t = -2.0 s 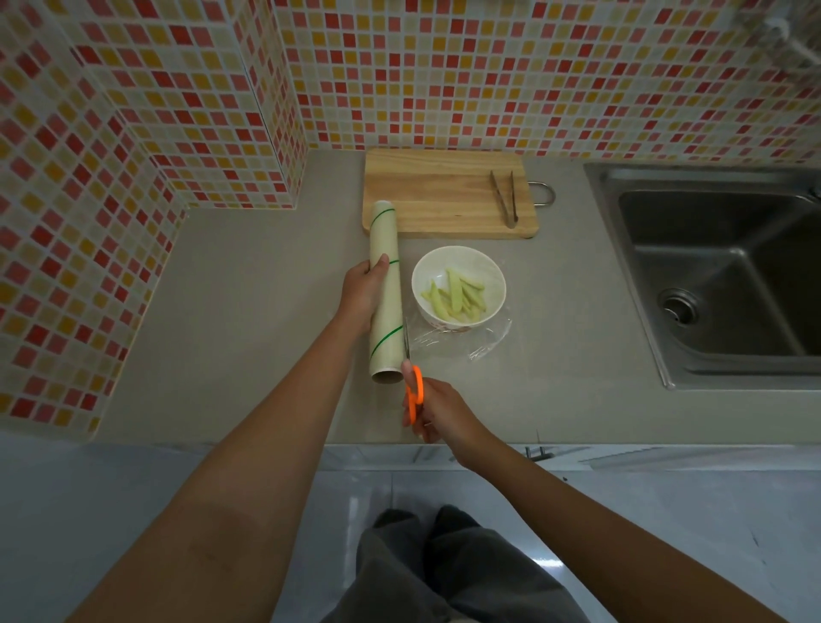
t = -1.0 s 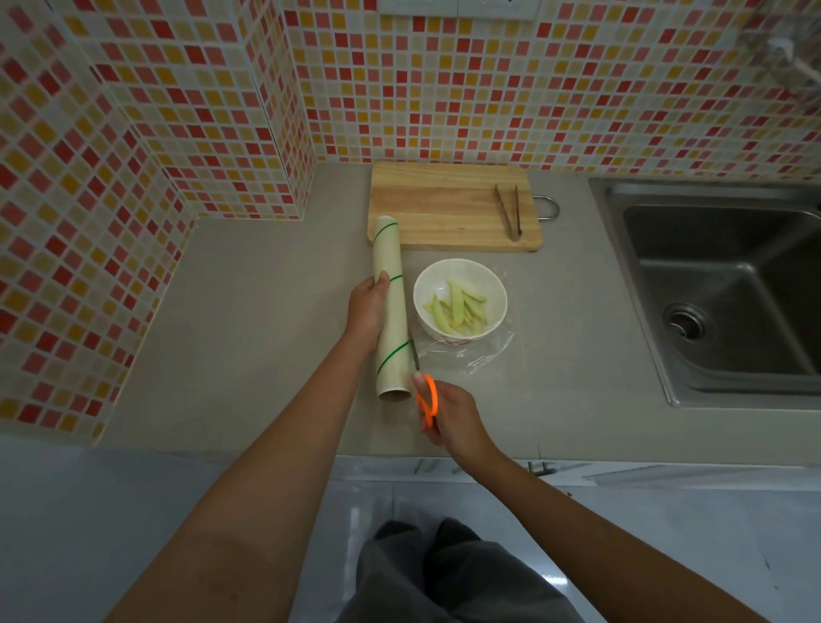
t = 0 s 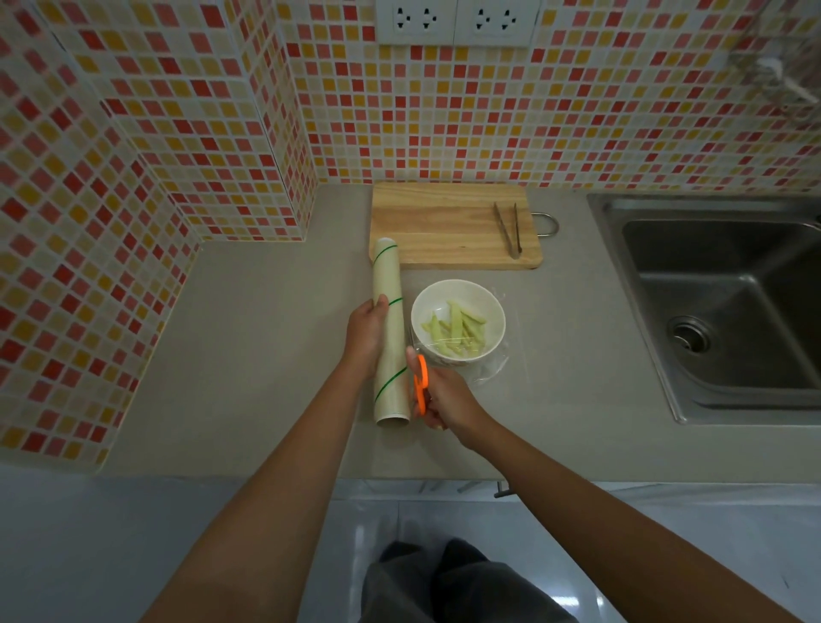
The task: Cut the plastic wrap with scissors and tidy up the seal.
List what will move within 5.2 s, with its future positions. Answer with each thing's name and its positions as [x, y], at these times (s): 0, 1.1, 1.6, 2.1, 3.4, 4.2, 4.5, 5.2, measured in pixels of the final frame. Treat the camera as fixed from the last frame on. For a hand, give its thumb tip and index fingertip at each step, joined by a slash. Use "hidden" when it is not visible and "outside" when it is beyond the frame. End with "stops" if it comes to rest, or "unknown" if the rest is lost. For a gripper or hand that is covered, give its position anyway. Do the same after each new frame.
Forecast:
green-striped plastic wrap roll: [390, 330] [384, 333] [386, 332] [387, 332] [382, 331] [361, 354] [373, 359] [360, 368]
orange-handled scissors: [418, 370] [398, 318] [401, 291] [402, 265] [399, 213] [559, 289] [576, 333] [570, 349]
left hand: [386, 298]/[397, 311] [380, 298]/[392, 312] [380, 296]/[394, 308] [380, 296]/[395, 308] [376, 294]/[393, 300] [357, 319]/[363, 338] [369, 325]/[367, 343] [364, 338]/[346, 339]
right hand: [405, 349]/[418, 395] [400, 308]/[411, 361] [402, 286]/[412, 337] [402, 272]/[413, 319] [398, 226]/[403, 269] [545, 300]/[544, 336] [555, 338]/[562, 361] [546, 357]/[558, 369]

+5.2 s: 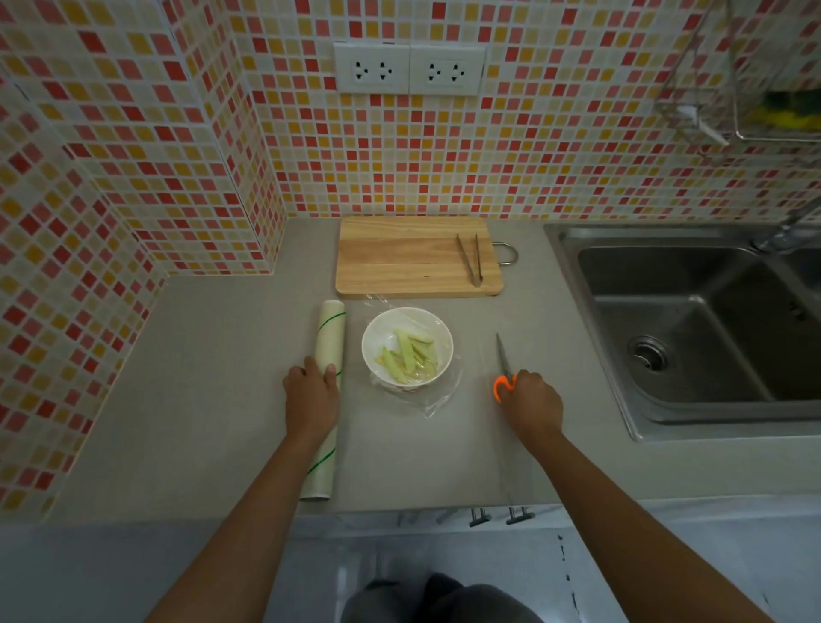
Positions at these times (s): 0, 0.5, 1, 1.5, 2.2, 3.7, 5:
orange-handled scissors: [507, 374] [507, 378] [516, 338] stops
white bowl of green slices: [408, 347] [408, 347] [424, 354] [434, 362] [431, 360] [435, 368] [438, 363]
clear plastic wrap sheet: [410, 357] [410, 357] [425, 361] [435, 371] stops
left hand: [328, 368]/[311, 370] [329, 350]/[313, 342] [378, 323]/[386, 342] [396, 332]/[397, 329] [395, 326]/[400, 333] [390, 337]/[396, 355] [393, 341]/[384, 324]
right hand: [507, 381]/[519, 392] [498, 350]/[502, 359] [467, 319]/[450, 345] [481, 322]/[469, 346] [469, 331]/[453, 335] [489, 328]/[476, 326] [457, 318]/[439, 324]

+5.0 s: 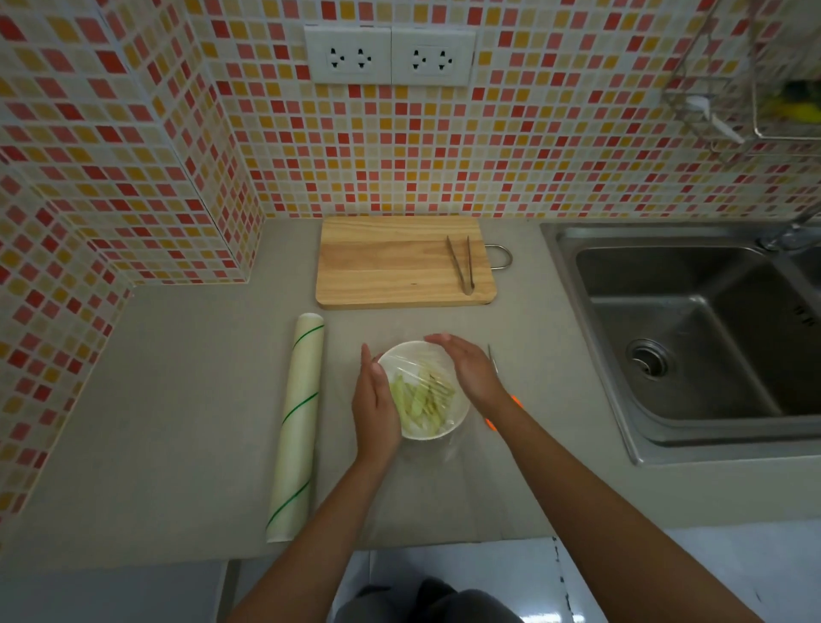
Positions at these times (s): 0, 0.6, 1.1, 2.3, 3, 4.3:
left hand: [374, 364]/[366, 343] [370, 349]/[378, 371] [368, 354]/[378, 363] [365, 336]/[373, 319] [353, 338]/[371, 355] [377, 340]/[377, 391]
right hand: [446, 336]/[425, 341] [452, 335]/[440, 335] [453, 356]/[435, 357] [477, 334]/[456, 333] [478, 347]/[458, 344] [463, 352]/[440, 361]

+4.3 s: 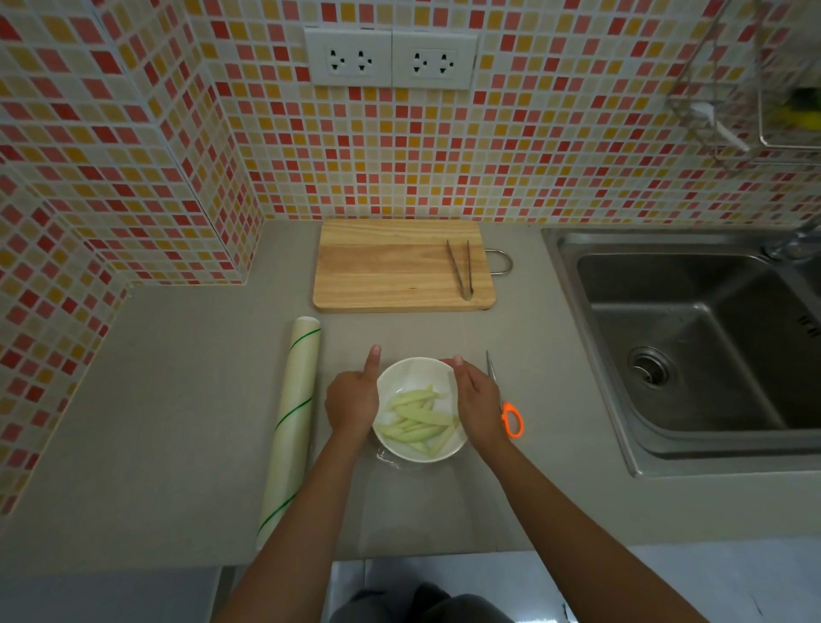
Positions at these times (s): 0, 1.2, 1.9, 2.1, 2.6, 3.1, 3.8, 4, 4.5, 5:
white bowl of green slices: [419, 410] [419, 410] [421, 409] [418, 411] [416, 410] [418, 409] [415, 400] [415, 400] [411, 397] [406, 398]
clear plastic wrap sheet: [419, 412] [419, 412] [421, 411] [418, 413] [416, 412] [418, 411] [415, 403] [415, 402] [411, 400] [406, 400]
left hand: [373, 345]/[372, 396] [364, 353]/[374, 377] [361, 372]/[356, 352] [359, 374]/[354, 352] [364, 376]/[353, 355] [366, 377]/[352, 357] [347, 363]/[349, 345] [355, 363]/[356, 349] [338, 332]/[358, 323] [342, 356]/[362, 344]
right hand: [460, 359]/[436, 368] [463, 356]/[434, 371] [486, 358]/[452, 368] [464, 358]/[443, 376] [458, 352]/[466, 362] [466, 353]/[437, 356] [464, 334]/[435, 340] [452, 343]/[424, 349] [462, 342]/[438, 356] [433, 352]/[411, 358]

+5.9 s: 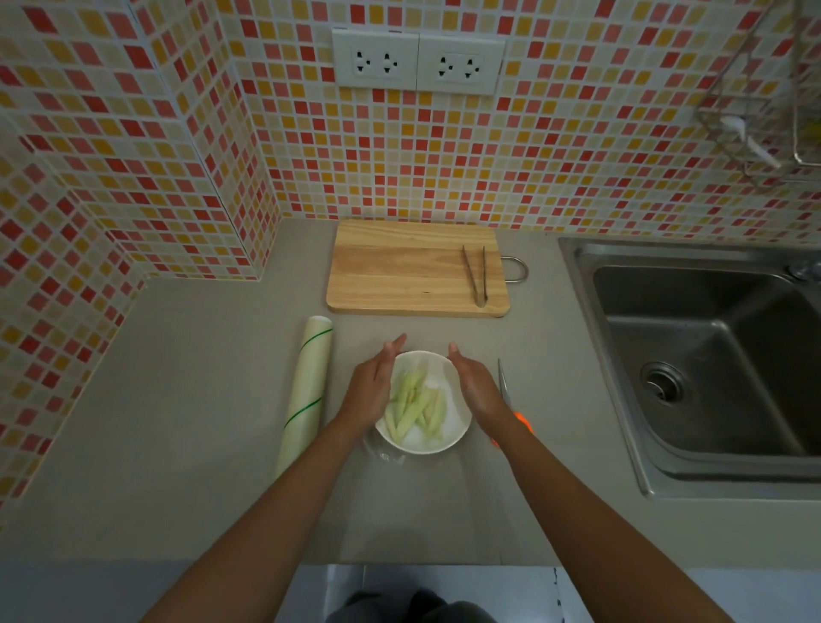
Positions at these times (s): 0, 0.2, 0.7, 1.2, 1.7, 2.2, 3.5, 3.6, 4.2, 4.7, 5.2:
white bowl of green slices: [422, 402] [426, 397] [417, 395] [419, 389] [419, 386] [415, 388] [424, 386] [426, 387] [425, 384] [420, 374] [418, 364]
clear plastic wrap sheet: [422, 405] [426, 399] [417, 395] [419, 389] [419, 387] [415, 389] [424, 386] [426, 387] [425, 384] [420, 374] [418, 364]
left hand: [389, 344]/[406, 338] [378, 332]/[384, 321] [359, 382]/[378, 375] [356, 377]/[371, 383] [361, 358]/[378, 371] [359, 372]/[376, 378] [368, 358]/[393, 355] [369, 363]/[384, 356] [370, 345]/[398, 345] [337, 332]/[358, 330] [358, 341]/[391, 337]
right hand: [448, 344]/[428, 371] [455, 342]/[441, 343] [456, 360]/[435, 365] [460, 347]/[439, 352] [457, 366]/[441, 365] [452, 358]/[435, 362] [474, 338]/[431, 357] [492, 335]/[457, 337] [492, 360]/[440, 358] [499, 343]/[473, 337] [485, 343]/[440, 337]

